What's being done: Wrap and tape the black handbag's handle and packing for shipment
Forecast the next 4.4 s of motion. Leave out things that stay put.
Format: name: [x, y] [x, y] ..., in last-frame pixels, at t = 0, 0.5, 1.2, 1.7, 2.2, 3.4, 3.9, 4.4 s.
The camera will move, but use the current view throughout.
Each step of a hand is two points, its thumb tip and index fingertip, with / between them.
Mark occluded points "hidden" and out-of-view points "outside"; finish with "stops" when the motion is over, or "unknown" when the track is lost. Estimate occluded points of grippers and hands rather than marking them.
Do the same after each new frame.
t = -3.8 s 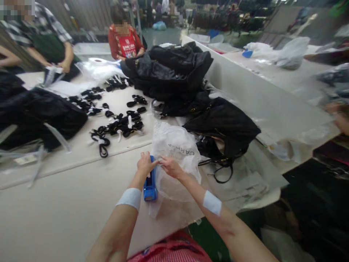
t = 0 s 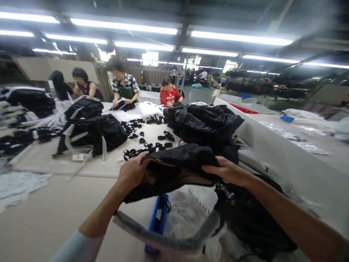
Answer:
black handbag with wrapped handle: [176, 169] [163, 130] [156, 149] [148, 154] [147, 150] [88, 209] [75, 228] [82, 241]
left hand: [150, 155]/[148, 152] [145, 134]/[149, 128] [132, 164]/[133, 160] [122, 177]/[125, 167] [119, 163]/[120, 159] [81, 190]/[83, 188] unknown
right hand: [201, 168]/[203, 170] [177, 143]/[180, 143] [173, 163]/[173, 160] [168, 166]/[165, 161] [167, 154]/[165, 150] [109, 199]/[115, 200] [91, 234]/[80, 238] [97, 241]/[102, 230]

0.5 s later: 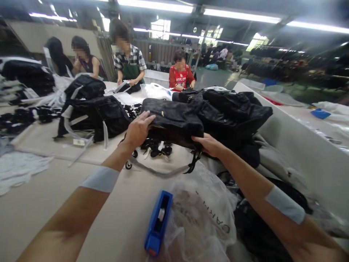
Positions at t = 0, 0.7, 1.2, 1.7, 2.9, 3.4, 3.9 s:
black handbag with wrapped handle: [172, 122] [161, 143] [152, 148] [151, 144] [87, 210] [68, 235] [76, 243]
left hand: [149, 126]/[155, 119] [133, 157]/[135, 152] [122, 171]/[126, 161] [118, 158]/[120, 152] [73, 187]/[77, 186] unknown
right hand: [188, 140]/[191, 141] [179, 160]/[180, 156] [174, 163]/[171, 157] [174, 151]/[172, 146] [106, 200]/[112, 199] [83, 242]/[70, 248] [89, 252]/[95, 239]

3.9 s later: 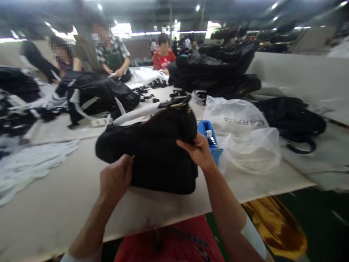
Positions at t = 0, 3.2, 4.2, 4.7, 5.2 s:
black handbag with wrapped handle: [153, 154] [146, 164] [143, 168] stops
small white wrapping piece: hidden [238, 159] [137, 153] [135, 150] [135, 152]
left hand: [130, 163]/[131, 167] [125, 163]/[127, 162] [128, 158]/[130, 159] [131, 160]/[134, 150] [132, 160]/[134, 149]
right hand: [173, 143]/[172, 136] [229, 153]/[237, 158] [134, 155]/[141, 152] [134, 151]/[136, 145] [133, 153]/[136, 147]

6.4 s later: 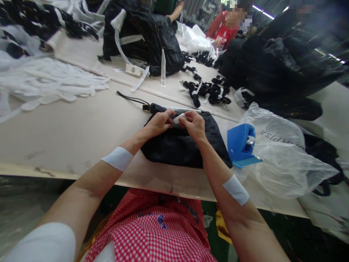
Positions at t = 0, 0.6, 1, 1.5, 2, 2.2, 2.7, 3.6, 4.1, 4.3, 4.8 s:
small white wrapping piece: [178, 119] [172, 121] [172, 121] [169, 124] [176, 120] [174, 130] [173, 123] [164, 125] [168, 126] [170, 128] [173, 126]
left hand: [170, 126]/[176, 117] [167, 127]/[174, 116] [165, 124]/[168, 123] [165, 126]/[166, 128] [174, 139]/[175, 141] [167, 131]/[173, 136] [168, 125]/[167, 127] [161, 130]/[162, 132] [165, 128]/[165, 131] [165, 130]/[166, 132] [170, 127]/[170, 130]
right hand: [178, 117]/[183, 117] [172, 125]/[174, 119] [172, 125]/[170, 117] [169, 127]/[167, 120] [176, 123]/[175, 114] [175, 130]/[170, 121] [171, 126]/[174, 110] [166, 131]/[165, 119] [169, 130]/[170, 125] [170, 130]/[172, 126] [172, 130]/[175, 125]

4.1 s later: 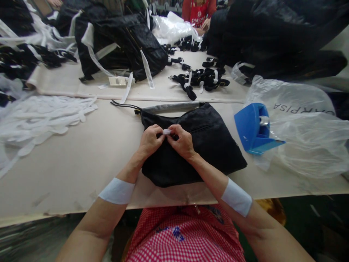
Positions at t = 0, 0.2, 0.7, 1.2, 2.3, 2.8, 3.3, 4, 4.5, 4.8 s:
small white wrapping piece: [166, 132] [169, 133] [173, 131] [171, 131] [171, 130] [173, 129] [173, 129] [173, 129] [170, 129] [171, 129]
left hand: [164, 135]/[165, 137] [165, 136]/[166, 138] [170, 133]/[170, 135] [168, 134]/[167, 137] [169, 134]/[168, 133] [169, 133]/[168, 134] [167, 136]/[172, 135] stops
right hand: [168, 136]/[169, 131] [170, 136]/[171, 130] [172, 135]/[174, 129] [172, 135]/[174, 130] [173, 136]/[173, 128] [172, 136]/[174, 134] [172, 135]/[173, 134] [172, 133]/[178, 128] [172, 135]/[173, 130] [174, 135]/[173, 128]

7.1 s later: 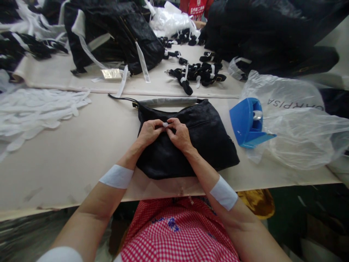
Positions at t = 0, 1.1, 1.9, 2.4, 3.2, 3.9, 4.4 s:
right hand: [167, 129]/[166, 122] [169, 127]/[168, 120] [163, 129]/[164, 127] [164, 129]/[165, 127] [164, 129]/[164, 125] [278, 122]/[272, 128] [278, 131]/[282, 131]

